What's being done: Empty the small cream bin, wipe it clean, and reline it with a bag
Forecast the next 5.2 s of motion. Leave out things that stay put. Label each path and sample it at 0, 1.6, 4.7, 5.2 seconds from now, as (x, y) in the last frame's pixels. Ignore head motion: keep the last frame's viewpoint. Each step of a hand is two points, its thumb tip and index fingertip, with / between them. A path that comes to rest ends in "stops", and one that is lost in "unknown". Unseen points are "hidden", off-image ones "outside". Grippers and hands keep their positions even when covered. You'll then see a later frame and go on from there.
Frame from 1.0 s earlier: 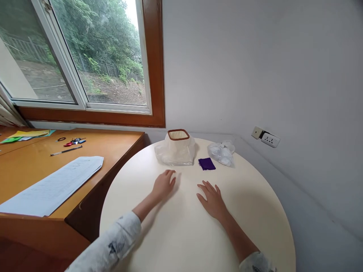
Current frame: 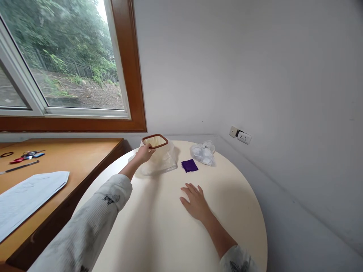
small cream bin: (157, 153) (165, 191) hidden (163, 191)
brown square bin rim: (155, 141) (163, 176) (197, 165) (220, 185)
translucent white bin liner: (158, 161) (165, 207) hidden (165, 207)

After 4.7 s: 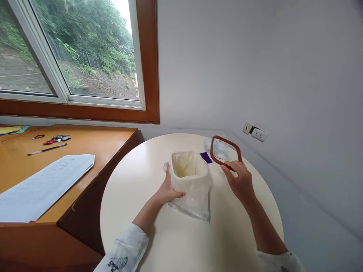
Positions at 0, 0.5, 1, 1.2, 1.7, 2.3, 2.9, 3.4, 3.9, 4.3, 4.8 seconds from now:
brown square bin rim: (226, 153) (239, 175) (238, 174) (236, 173) (233, 174) (228, 174) (227, 175) (227, 174) (228, 175) stops
right hand: (223, 167)/(222, 166) (235, 182)/(234, 183) (238, 182)/(235, 182) (236, 183)/(234, 183) (236, 184)/(233, 185) (232, 184)/(230, 184) (230, 185)/(228, 186) (230, 185)/(228, 185) (230, 184)/(229, 185) (229, 184)/(228, 186) (209, 190)/(209, 186)

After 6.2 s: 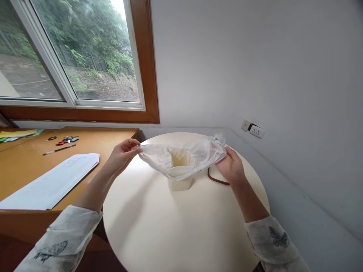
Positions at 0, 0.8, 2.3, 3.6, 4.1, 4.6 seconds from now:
translucent white bin liner: (181, 159) (179, 151) (181, 188) (179, 192) (176, 187) (182, 196)
left hand: (141, 150)/(139, 144) (136, 152)/(129, 152) (127, 209)/(123, 212) (186, 208)/(187, 196) (173, 199)/(173, 201) (178, 218)/(187, 210)
right hand: (226, 146)/(216, 141) (220, 153)/(231, 153) (233, 202)/(231, 203) unknown

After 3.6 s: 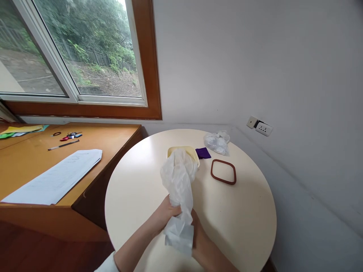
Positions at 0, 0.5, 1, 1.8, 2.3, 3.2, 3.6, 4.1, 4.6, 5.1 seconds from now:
translucent white bin liner: (180, 193) (177, 188) (183, 199) (199, 190) (196, 196) (187, 209) (180, 209) (185, 199) (179, 201) (161, 192)
left hand: (187, 210)/(189, 197) (174, 200)/(174, 202) (179, 220)/(189, 212) (175, 214)/(177, 217) (173, 217)/(176, 220) (196, 229)/(192, 183) (198, 205)/(200, 180) (171, 205)/(174, 208) (167, 207)/(169, 202) (163, 202)/(160, 205)

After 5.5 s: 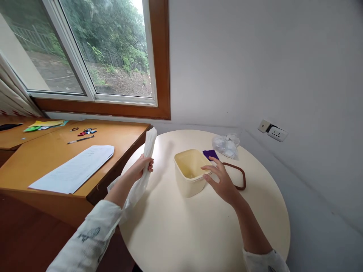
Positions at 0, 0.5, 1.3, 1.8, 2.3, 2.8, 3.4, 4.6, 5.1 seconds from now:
small cream bin: (192, 172) (194, 168) (195, 162) (195, 162) (194, 162) (195, 161) (197, 162) (199, 165) (199, 165)
translucent white bin liner: (142, 175) (153, 169) (148, 172) stops
left hand: (155, 160)/(150, 158) (165, 153)/(155, 144) (181, 181)/(178, 157) (193, 178)/(183, 159) (194, 179)/(183, 163) unknown
right hand: (206, 175)/(202, 169) (200, 177)/(200, 174) (206, 172)/(207, 160) (208, 178)/(209, 166) (202, 183)/(204, 169) (203, 183)/(204, 169) (204, 182)/(204, 169) (209, 183)/(207, 172) (209, 184)/(207, 172)

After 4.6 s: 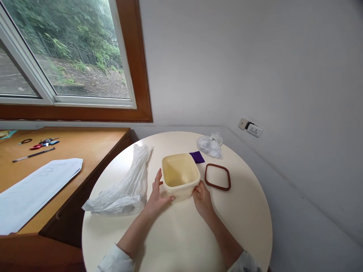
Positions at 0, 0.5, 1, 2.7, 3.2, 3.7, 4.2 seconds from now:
knotted plastic bag of white trash: (210, 145) (210, 145) (210, 145) (208, 147) (207, 127) (183, 135) (170, 147)
right hand: (194, 192)/(192, 180) (194, 193)/(192, 180) (193, 193)/(190, 179) (209, 139)/(211, 140) (213, 117)/(216, 112) (198, 124)/(196, 120) (185, 137)/(185, 132)

